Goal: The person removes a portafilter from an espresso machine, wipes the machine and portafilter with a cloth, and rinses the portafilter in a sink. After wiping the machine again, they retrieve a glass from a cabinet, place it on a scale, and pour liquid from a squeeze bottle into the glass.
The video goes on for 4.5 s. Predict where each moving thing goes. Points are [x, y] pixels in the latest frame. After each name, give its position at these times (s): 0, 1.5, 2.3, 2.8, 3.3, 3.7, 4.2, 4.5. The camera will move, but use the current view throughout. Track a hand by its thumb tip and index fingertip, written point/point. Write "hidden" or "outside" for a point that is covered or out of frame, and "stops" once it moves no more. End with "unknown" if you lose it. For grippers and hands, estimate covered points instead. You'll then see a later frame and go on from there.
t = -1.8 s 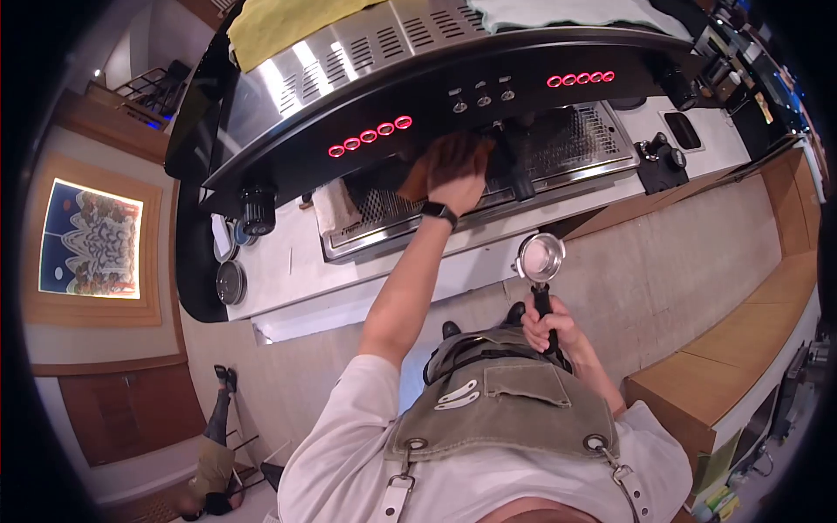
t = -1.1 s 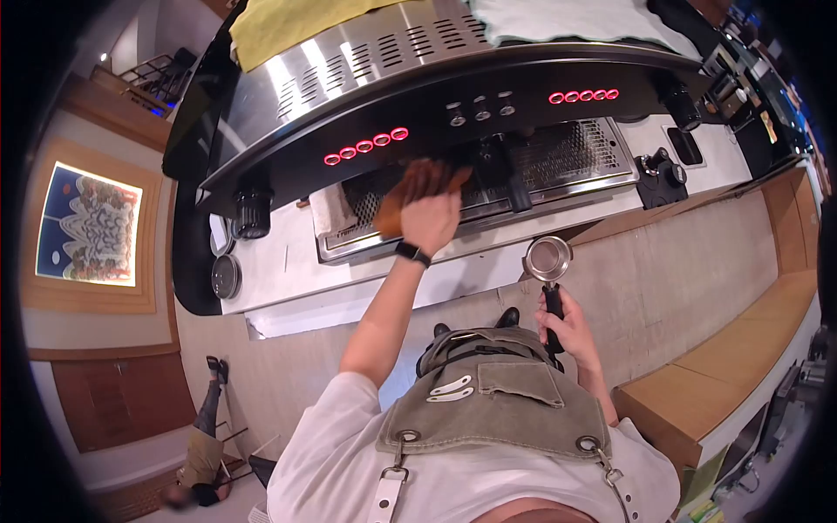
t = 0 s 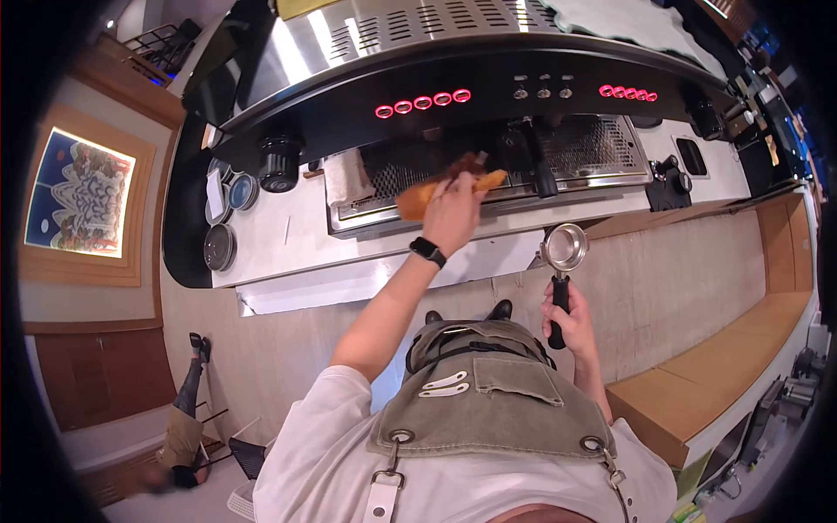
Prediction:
orange cloth: [442, 194] [381, 290] [477, 274] [508, 258] stops
black-handled portafilter: [562, 267] [489, 147] [484, 166] [484, 166] [484, 166] [484, 166] [484, 166] hidden
thin white stick: [286, 230] [286, 230] [286, 230] [286, 230] [286, 230] [289, 229] [559, 309] [685, 344]
left hand: [480, 194]/[472, 180] [344, 278]/[357, 271] [464, 273]/[476, 261] [486, 250]/[484, 253] [361, 258]/[362, 259] [285, 236]/[284, 236] [552, 315]/[553, 312] [679, 338]/[678, 336]
right hand: [544, 307]/[549, 294] [469, 165]/[489, 152] [498, 274]/[484, 269] [544, 259]/[549, 236] [485, 267]/[483, 248] [509, 322]/[506, 312] [604, 347]/[600, 338] [688, 350]/[686, 340]

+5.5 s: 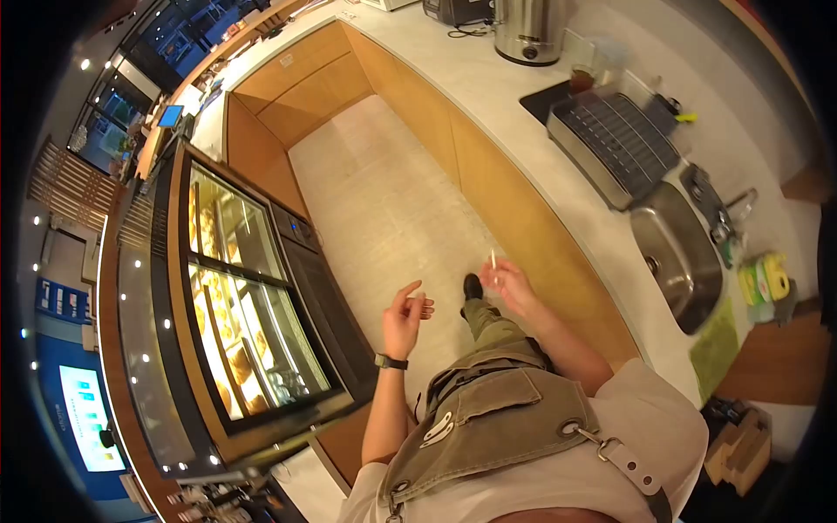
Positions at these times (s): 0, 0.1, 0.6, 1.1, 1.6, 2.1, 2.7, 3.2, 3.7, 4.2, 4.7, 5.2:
thin white stick: [494, 265] [491, 200] [528, 103] [528, 103] [528, 103] [528, 103] [528, 103] [528, 103] hidden hidden hidden hidden
wooden cabinet door: [418, 111] [418, 111] [418, 111] [434, 119] [390, 131] [370, 136] [372, 135] [426, 119] hidden hidden hidden hidden
clear drinking glass: hidden hidden hidden hidden hidden [436, 90] [416, 115] [405, 247] [387, 339] [391, 460] [335, 498] [318, 505]
left hand: [421, 297]/[418, 281] [413, 266]/[408, 254] [425, 104]/[431, 112] [440, 100]/[435, 108] [338, 111]/[341, 109] [324, 102]/[324, 105] [328, 120]/[329, 126] [431, 90]/[437, 107] [467, 178]/[461, 181] [544, 405]/[541, 400] outside [278, 515]/[253, 511]
right hand: [493, 269]/[487, 266] [491, 205]/[486, 203] [488, 130]/[490, 131] [393, 158]/[398, 162] [420, 134]/[420, 135] [441, 94]/[449, 84] [409, 123]/[427, 116] [400, 259]/[406, 275] [370, 331]/[385, 326] [415, 439]/[405, 458] [361, 496]/[344, 495] [344, 511]/[321, 494]

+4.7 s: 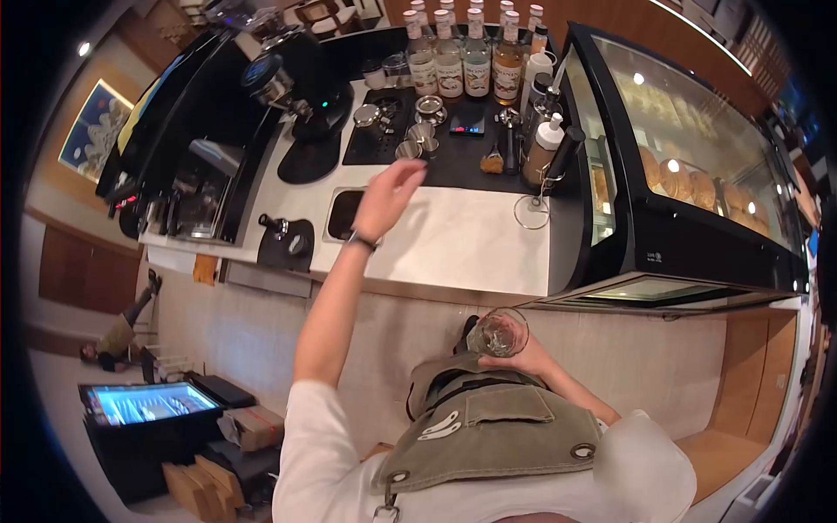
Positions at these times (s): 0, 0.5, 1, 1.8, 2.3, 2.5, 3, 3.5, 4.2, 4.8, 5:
clear drinking glass: [498, 335] [505, 319] [480, 282] [439, 203] stops
small black digital scale: [468, 120] [474, 122] [451, 194] [440, 225] stops
squeeze bottle of brown sauce: [543, 150] [543, 150] [543, 150] [543, 150] [543, 150] [543, 150] [544, 153] [528, 126] [455, 313] [494, 290] [514, 248]
small white nozzle cap: [557, 118] [557, 118] [557, 118] [557, 118] [557, 118] [557, 118] [558, 119] [514, 88] [427, 257] [387, 240] [393, 252]
left hand: [421, 176]/[421, 168] [463, 141]/[477, 106] [438, 213]/[460, 157] [396, 239]/[388, 187] [377, 203]/[383, 184] [400, 162]/[411, 143] [554, 130]/[549, 118] [524, 102]/[521, 92] [419, 265]/[438, 251] [388, 250]/[390, 240] [399, 260]/[395, 251]
right hand: [482, 365]/[485, 321] [474, 329]/[506, 308] [457, 293]/[498, 275] [420, 220]/[447, 195] [444, 255]/[453, 234] unknown

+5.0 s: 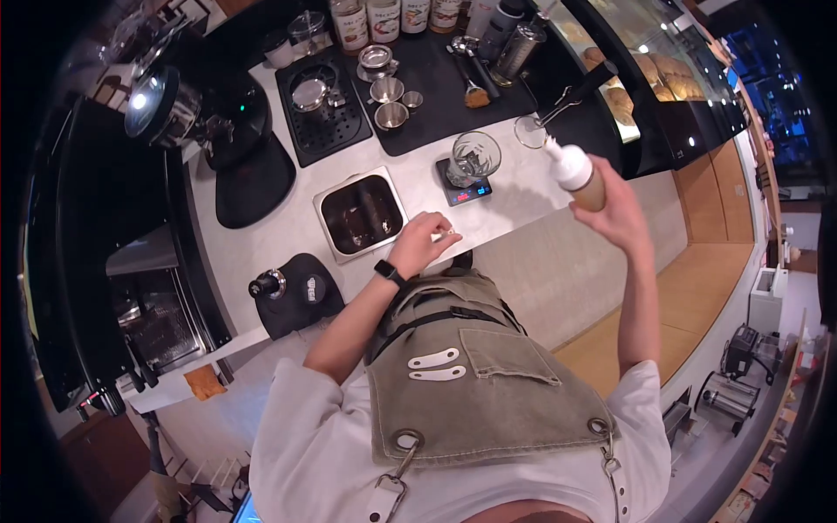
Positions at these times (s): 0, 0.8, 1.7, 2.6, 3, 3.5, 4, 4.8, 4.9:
squeeze bottle of brown sauce: [579, 179] [547, 140] [556, 174] [552, 158] [550, 145] [551, 137] [552, 127] stops
right hand: [577, 206]/[583, 159] [572, 155]/[538, 127] [548, 204]/[539, 165] [563, 190]/[541, 147] [571, 171]/[537, 131] [570, 157]/[540, 127] [561, 139]/[535, 119] [552, 128]/[533, 118] [546, 129]/[529, 120]

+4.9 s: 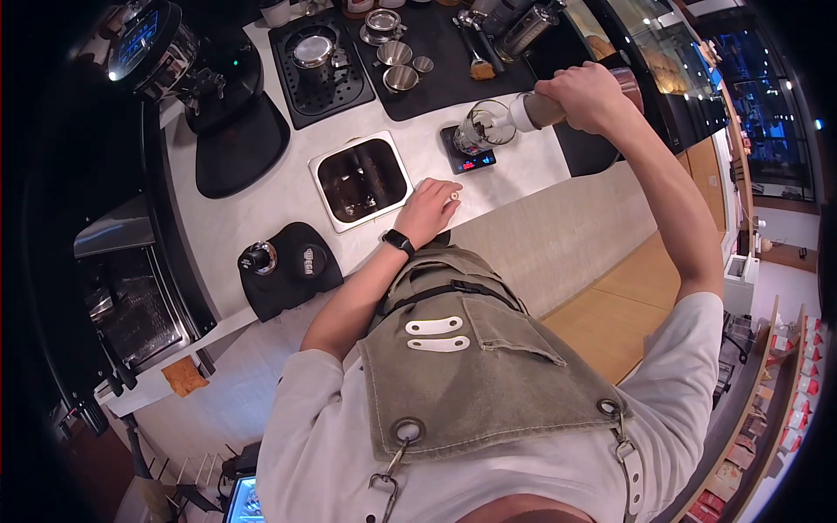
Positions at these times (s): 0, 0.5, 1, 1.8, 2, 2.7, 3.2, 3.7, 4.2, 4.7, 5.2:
squeeze bottle of brown sauce: [566, 102] [563, 101] [566, 100] [568, 102] [574, 109] [577, 119] [580, 135] [577, 136] [569, 140] stops
small white nozzle cap: [454, 195] [455, 195] [455, 196] [455, 195] [456, 197] [455, 198] [457, 199] [457, 198] [457, 197] [448, 187] [440, 184]
right hand: [568, 105]/[551, 94] [565, 103]/[548, 94] [572, 109]/[552, 94] [581, 113]/[558, 90] [593, 130]/[567, 96] [590, 142]/[567, 103] [591, 167]/[579, 119] [578, 164]/[568, 120] [575, 173]/[570, 128] [563, 178]/[562, 135] [576, 170]/[564, 131]

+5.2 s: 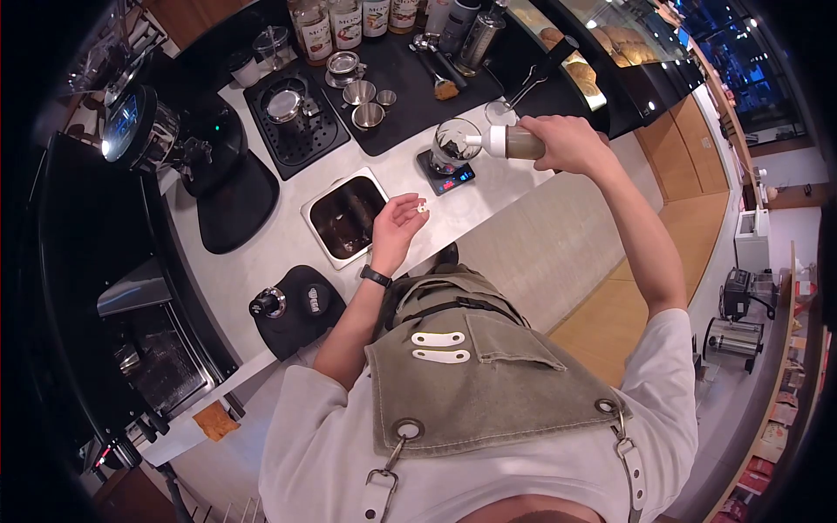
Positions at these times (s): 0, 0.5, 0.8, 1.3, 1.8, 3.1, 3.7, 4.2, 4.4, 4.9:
squeeze bottle of brown sauce: [535, 144] [535, 135] [535, 136] [535, 132] [537, 129] [538, 143] [578, 199] [631, 234] stops
small white nozzle cap: [421, 208] [417, 208] [413, 205] [415, 209] [416, 213] [390, 171] [587, 144] [644, 206] [643, 221] [636, 219]
left hand: [427, 215]/[417, 198] [423, 216]/[416, 199] [416, 213]/[410, 198] [416, 218]/[414, 203] [406, 212]/[414, 206] [382, 177]/[381, 163] [582, 143]/[577, 123] [639, 209]/[641, 198] [640, 221]/[643, 213] [633, 222]/[635, 212]
right hand: [546, 167]/[527, 131] [550, 161]/[531, 122] [549, 166]/[533, 124] [558, 154]/[535, 119] [559, 155]/[535, 120] [516, 164]/[523, 116] [565, 222]/[575, 178] [625, 253]/[635, 219] [626, 257]/[637, 227] [627, 255]/[637, 226]

